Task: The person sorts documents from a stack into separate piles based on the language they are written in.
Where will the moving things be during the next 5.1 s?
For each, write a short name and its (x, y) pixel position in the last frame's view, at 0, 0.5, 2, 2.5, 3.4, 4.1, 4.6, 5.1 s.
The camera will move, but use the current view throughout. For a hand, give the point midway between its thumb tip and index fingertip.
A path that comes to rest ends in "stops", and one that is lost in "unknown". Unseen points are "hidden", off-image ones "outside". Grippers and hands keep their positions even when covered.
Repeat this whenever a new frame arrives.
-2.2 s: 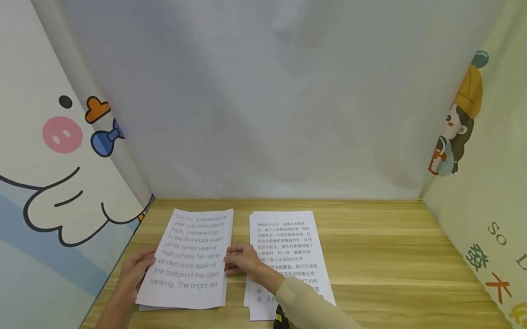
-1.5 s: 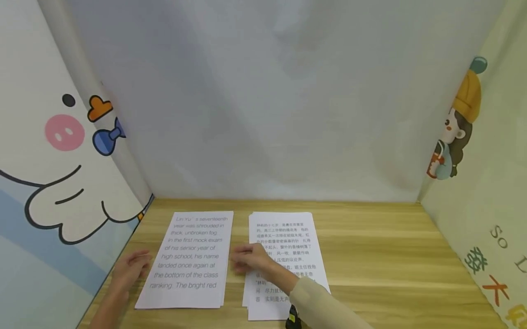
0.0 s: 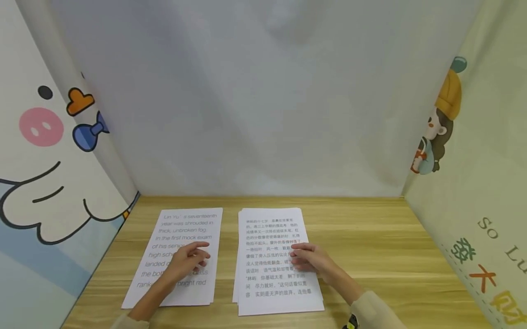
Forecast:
white sheet with Chinese text: (277, 258) (277, 258) (274, 263) (271, 261) (277, 261) (295, 255) (310, 251) (324, 249)
left hand: (208, 244) (224, 250) (237, 252) (236, 252) (238, 252) (256, 248) (270, 244) (283, 241)
right hand: (288, 244) (300, 247) (303, 247) (300, 248) (303, 251) (321, 246) (334, 246) (346, 245)

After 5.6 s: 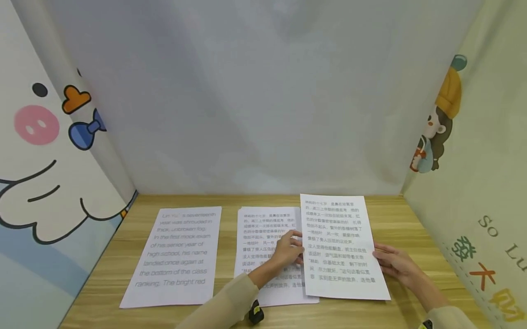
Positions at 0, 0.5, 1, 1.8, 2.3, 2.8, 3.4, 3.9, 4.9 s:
white sheet with Chinese text: (341, 245) (360, 246) (364, 251) stops
left hand: (299, 237) (317, 238) (322, 243) (322, 240) (298, 235) (261, 234) (234, 243) (231, 250) (237, 250)
right hand: (361, 244) (376, 242) (384, 243) (392, 243) (370, 239) (346, 238) (323, 238) (313, 243) (303, 245)

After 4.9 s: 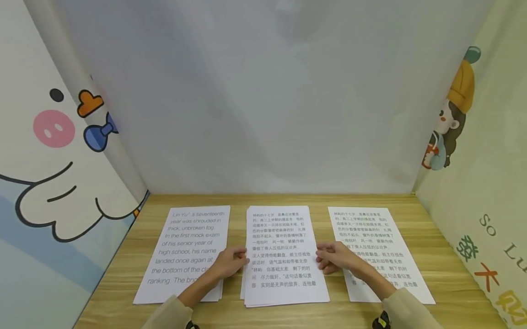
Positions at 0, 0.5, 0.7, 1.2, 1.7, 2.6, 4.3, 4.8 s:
white sheet with Chinese text: (284, 253) (285, 253) (284, 253) (283, 252) (289, 247) (314, 244) (381, 244) (381, 251)
left hand: (245, 249) (246, 246) (246, 246) (245, 245) (249, 243) (273, 240) (334, 237) (334, 244)
right hand: (311, 244) (312, 242) (310, 242) (310, 243) (316, 241) (340, 241) (406, 243) (402, 247)

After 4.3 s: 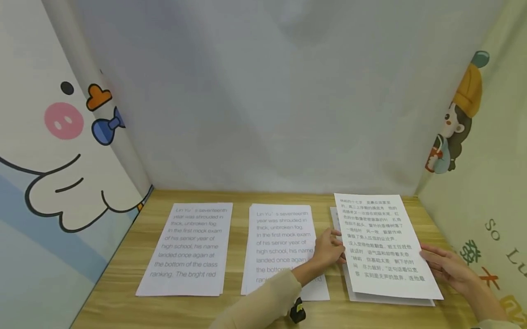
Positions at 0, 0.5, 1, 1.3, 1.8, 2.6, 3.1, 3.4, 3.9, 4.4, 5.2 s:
white sheet with Chinese text: (383, 245) (382, 252) (381, 254) (376, 253) stops
left hand: (336, 237) (335, 244) (335, 246) (332, 247) (326, 241) (272, 234) (245, 239) (243, 243) (247, 242) stops
right hand: (408, 245) (404, 249) (406, 250) (410, 250) (400, 244) (365, 239) (341, 241) (328, 242) (315, 245) (315, 245) (310, 248)

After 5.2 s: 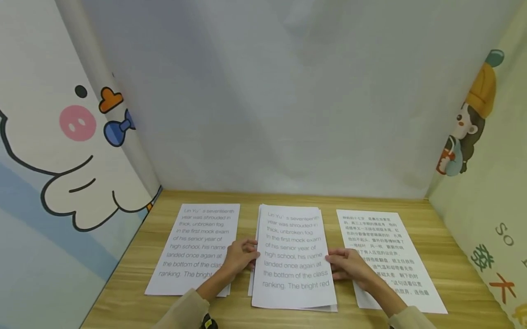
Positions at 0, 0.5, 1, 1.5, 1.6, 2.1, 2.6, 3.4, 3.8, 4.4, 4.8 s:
white sheet with English text: (292, 255) (292, 252) (292, 248) (290, 255) (289, 254) (281, 250) (265, 247) (235, 243) (218, 241) (199, 246) (197, 248)
left hand: (256, 244) (254, 243) (253, 242) (254, 241) (252, 241) (245, 239) (231, 237) (202, 234) (185, 233) (170, 233) (166, 236)
right hand: (317, 251) (320, 247) (321, 246) (319, 249) (317, 250) (310, 248) (296, 244) (266, 240) (249, 240) (232, 241) (231, 242)

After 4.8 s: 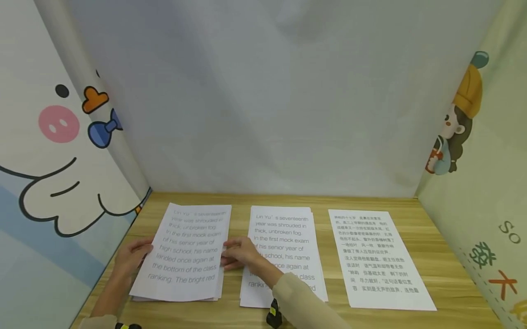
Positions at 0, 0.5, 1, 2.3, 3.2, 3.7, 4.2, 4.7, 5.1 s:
white sheet with English text: (282, 254) (282, 254) (282, 254) (282, 254) (281, 260) (285, 263) (284, 266) (279, 262) (273, 258)
left hand: (156, 239) (149, 242) (165, 239) (229, 237) (246, 245) (249, 245) (248, 246) (242, 244) (236, 239)
right hand: (222, 244) (225, 245) (242, 245) (315, 244) (313, 245) (310, 247) (309, 246) (308, 242) (303, 241)

